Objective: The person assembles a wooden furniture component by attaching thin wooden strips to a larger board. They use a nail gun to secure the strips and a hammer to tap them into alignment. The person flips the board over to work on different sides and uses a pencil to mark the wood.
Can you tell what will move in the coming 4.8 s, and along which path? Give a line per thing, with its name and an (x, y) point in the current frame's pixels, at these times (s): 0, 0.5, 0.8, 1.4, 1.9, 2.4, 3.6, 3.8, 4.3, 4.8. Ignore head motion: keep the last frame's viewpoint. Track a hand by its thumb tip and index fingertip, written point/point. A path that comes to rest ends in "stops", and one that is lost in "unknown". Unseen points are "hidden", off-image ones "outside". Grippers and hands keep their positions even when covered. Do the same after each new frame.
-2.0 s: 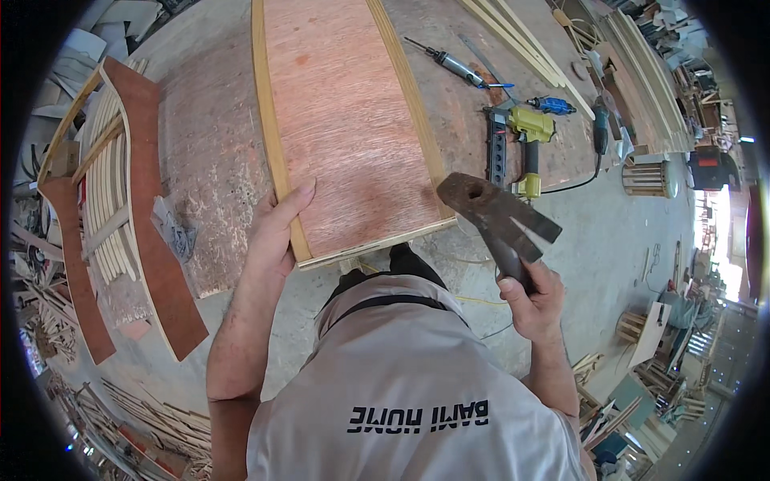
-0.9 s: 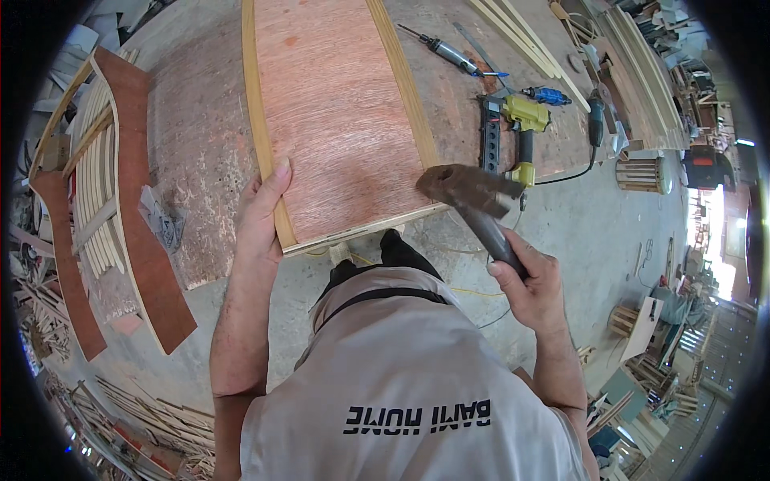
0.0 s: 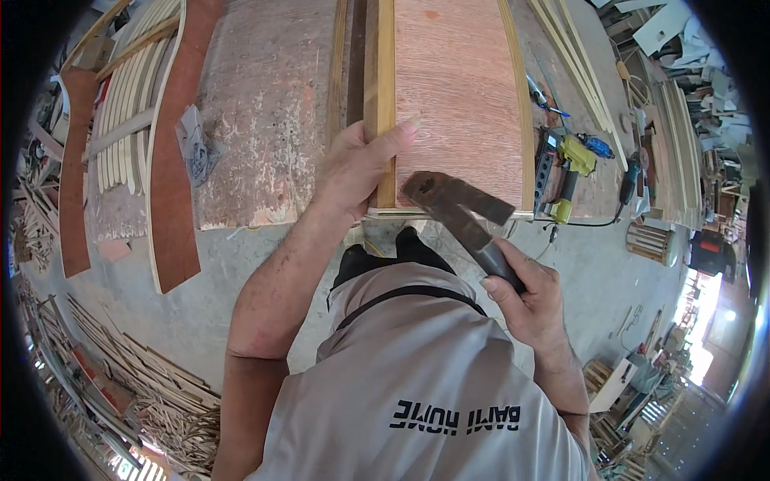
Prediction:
claw hammer: (472, 228) (482, 241) (529, 224) (544, 255) (533, 217) (515, 200) stops
yellow-green nail gun: (563, 166) (563, 166) (563, 166) (563, 166) (563, 166) (548, 168) (532, 303) (532, 297) (531, 293) (525, 295)
curved plywood furniture frame with wooden edge strips: (443, 78) (446, 82) (442, 83) (445, 86) (444, 65) (438, 26) (485, 78) stops
left hand: (410, 126)/(410, 131) (413, 123)/(415, 126) (414, 169)/(397, 145) (407, 200)/(384, 147) (380, 179)/(372, 153) (343, 178)/(341, 166) (526, 245)/(536, 217) (522, 239)/(531, 206) (515, 236)/(522, 201) (508, 240)/(518, 206)
right hand: (484, 287)/(496, 242) (484, 291)/(499, 244) (520, 286)/(532, 250) (527, 298)/(544, 270) (525, 214)/(527, 205) (555, 181)/(569, 181) (514, 321)/(524, 287) (515, 314)/(521, 281) (513, 308)/(516, 276) (504, 310)/(505, 276)

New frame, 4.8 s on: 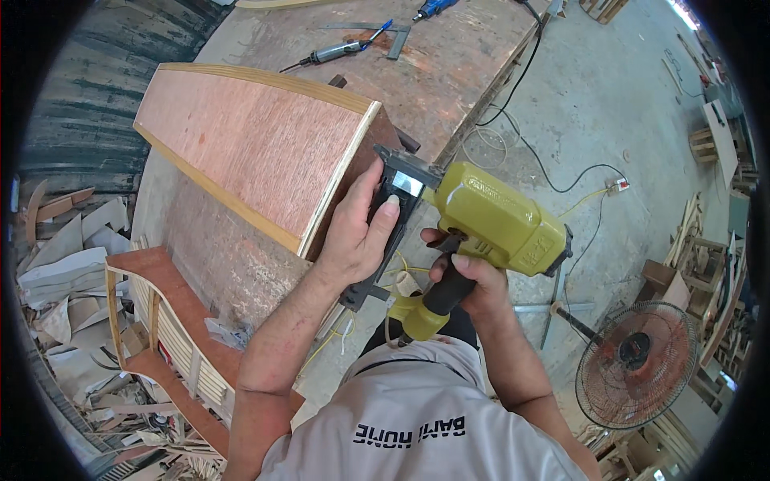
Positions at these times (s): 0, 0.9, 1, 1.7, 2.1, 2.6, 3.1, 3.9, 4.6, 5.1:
yellow-green nail gun: (461, 225) (454, 236) (453, 239) (444, 252) (439, 256) (429, 267) (426, 271) (411, 291) (406, 300) (468, 280)
left hand: (390, 204)/(377, 165) (386, 210)/(371, 169) (383, 215)/(367, 176) (378, 225)/(364, 185) (378, 231)/(361, 189) (373, 244)/(354, 203) (374, 253)/(351, 210) (369, 272)/(342, 229) (365, 281)/(336, 239) (262, 215)/(270, 206)
right hand: (462, 257)/(447, 219) (449, 267)/(438, 225) (446, 274)/(435, 231) (437, 283)/(429, 239) (437, 287)/(428, 247) (429, 298)/(422, 253) (424, 302)/(416, 261) (413, 319)/(405, 278) (404, 326)/(400, 286) (478, 293)/(488, 235)

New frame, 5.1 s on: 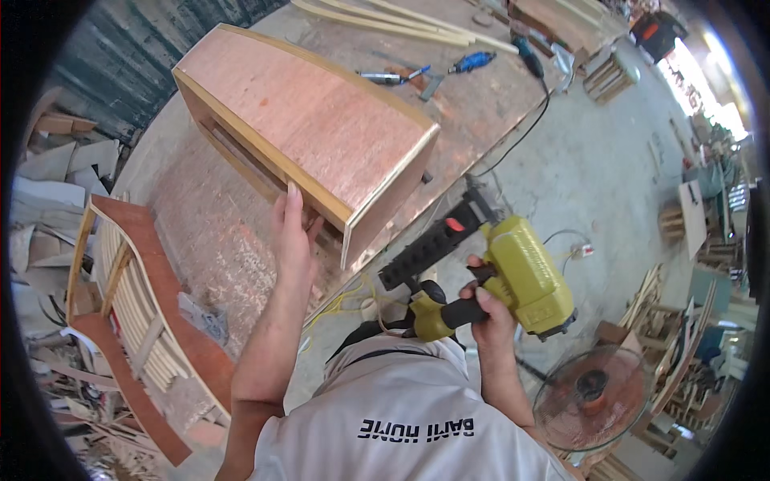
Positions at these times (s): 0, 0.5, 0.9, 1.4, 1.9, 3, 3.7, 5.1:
yellow-green nail gun: (491, 271) (547, 132) (456, 118) (385, 141) (361, 143) (369, 243) (369, 240) (393, 252)
curved plywood furniture frame with wooden edge strips: (298, 126) (244, 155) (228, 185) (222, 194) (221, 201) (245, 204) (247, 213) (244, 236)
left hand: (301, 193)/(302, 190) (232, 241)/(247, 239) (217, 263)/(181, 262) (249, 192)/(219, 175) (246, 191)/(214, 175) (215, 180)/(213, 174) stops
right hand: (483, 294)/(492, 254) (551, 148)/(545, 116) (469, 134)/(448, 102) (397, 161)/(376, 128) (374, 158)/(352, 132) (384, 269)/(358, 250) (384, 266)/(356, 250) (409, 273)/(382, 249)

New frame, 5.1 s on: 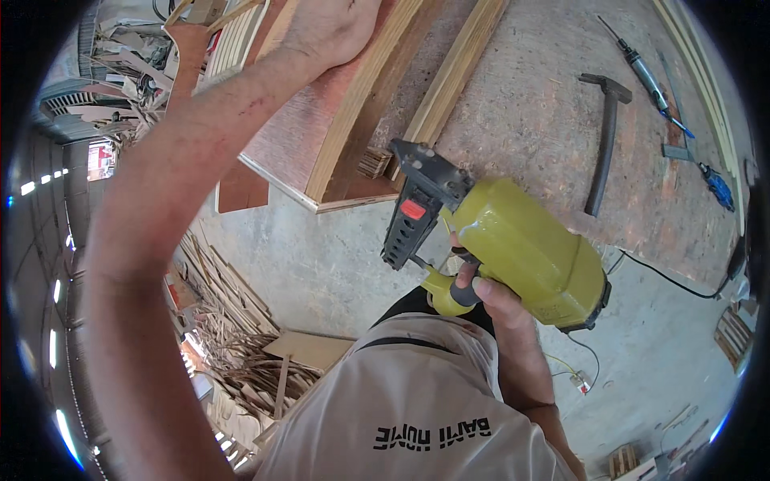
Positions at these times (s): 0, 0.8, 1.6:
yellow-green nail gun: (493, 243) (489, 225) (501, 238)
left hand: outside (282, 63)/(251, 56) (275, 59)/(251, 57)
right hand: (478, 283)/(488, 224) (464, 260)/(481, 215) (483, 275)/(495, 209)

